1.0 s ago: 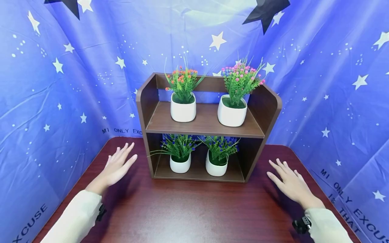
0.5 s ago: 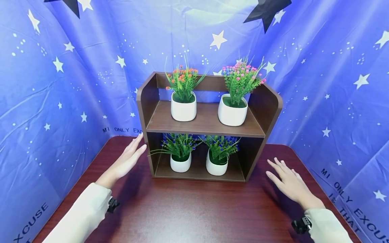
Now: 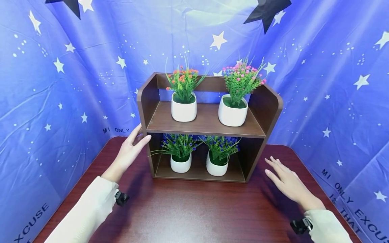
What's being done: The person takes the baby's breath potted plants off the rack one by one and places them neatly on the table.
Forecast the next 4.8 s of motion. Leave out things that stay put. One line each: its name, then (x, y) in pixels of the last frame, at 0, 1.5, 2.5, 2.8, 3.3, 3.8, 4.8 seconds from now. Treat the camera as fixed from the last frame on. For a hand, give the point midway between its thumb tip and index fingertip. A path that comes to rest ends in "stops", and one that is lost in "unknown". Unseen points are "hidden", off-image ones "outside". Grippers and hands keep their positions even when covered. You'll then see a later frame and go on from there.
right hand: (269, 167) (263, 155) (249, 132) (247, 122) (248, 110) (244, 103) (240, 104)

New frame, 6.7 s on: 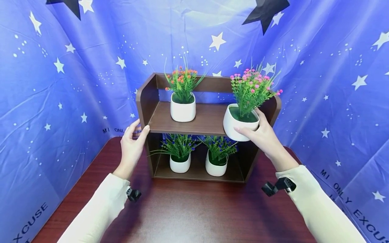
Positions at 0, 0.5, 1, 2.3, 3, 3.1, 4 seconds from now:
pink-flowered plant in white pot: (244, 111) (249, 116) (253, 122) (260, 146) (268, 166) (271, 168) (287, 180)
right hand: (249, 115) (252, 122) (256, 131) (263, 155) (271, 173) (274, 175) (290, 185)

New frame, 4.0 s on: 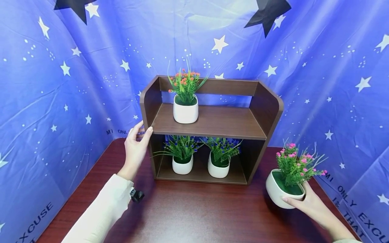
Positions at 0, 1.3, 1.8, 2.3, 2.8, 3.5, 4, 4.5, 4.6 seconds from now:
pink-flowered plant in white pot: (290, 182) (301, 194) stops
right hand: (293, 187) (305, 199) (304, 201) (312, 191) (321, 179) (321, 160) (310, 150) (292, 144) (288, 144)

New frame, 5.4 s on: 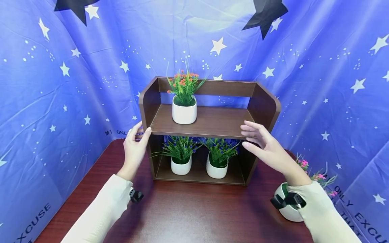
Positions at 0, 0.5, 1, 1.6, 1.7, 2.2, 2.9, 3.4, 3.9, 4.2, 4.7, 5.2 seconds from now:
orange-flowered plant in white pot: (184, 101) (184, 101) (184, 101) (184, 101) (184, 101) (184, 101) (184, 101) (184, 102) (183, 103) (184, 105) (187, 108) (191, 112)
right hand: (248, 133) (226, 123) (209, 114) (197, 106) (196, 105) (191, 103) (189, 103) (189, 103) (189, 104) (190, 106) (192, 109) (197, 114)

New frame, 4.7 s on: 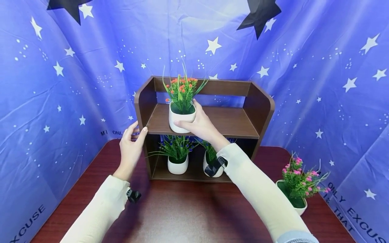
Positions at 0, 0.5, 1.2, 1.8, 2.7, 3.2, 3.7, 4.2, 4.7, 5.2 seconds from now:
orange-flowered plant in white pot: (182, 107) (187, 111) (199, 118) (209, 123) (229, 134) (239, 142) (248, 152) (255, 166) (257, 178) (258, 184)
right hand: (188, 108) (192, 113) (202, 122) (212, 130) (231, 140) (241, 151) (252, 159) (258, 172) (261, 186) (263, 191)

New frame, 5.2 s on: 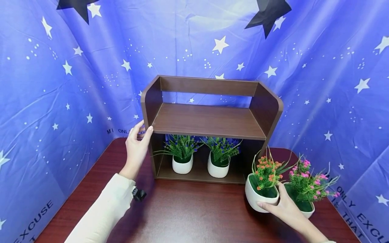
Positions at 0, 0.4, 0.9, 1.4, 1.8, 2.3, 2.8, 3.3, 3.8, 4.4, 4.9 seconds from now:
right hand: (269, 193) (268, 195) (267, 196) (263, 196) (262, 198) (265, 197) (270, 194) (279, 183) (282, 173) (281, 154) (279, 137)

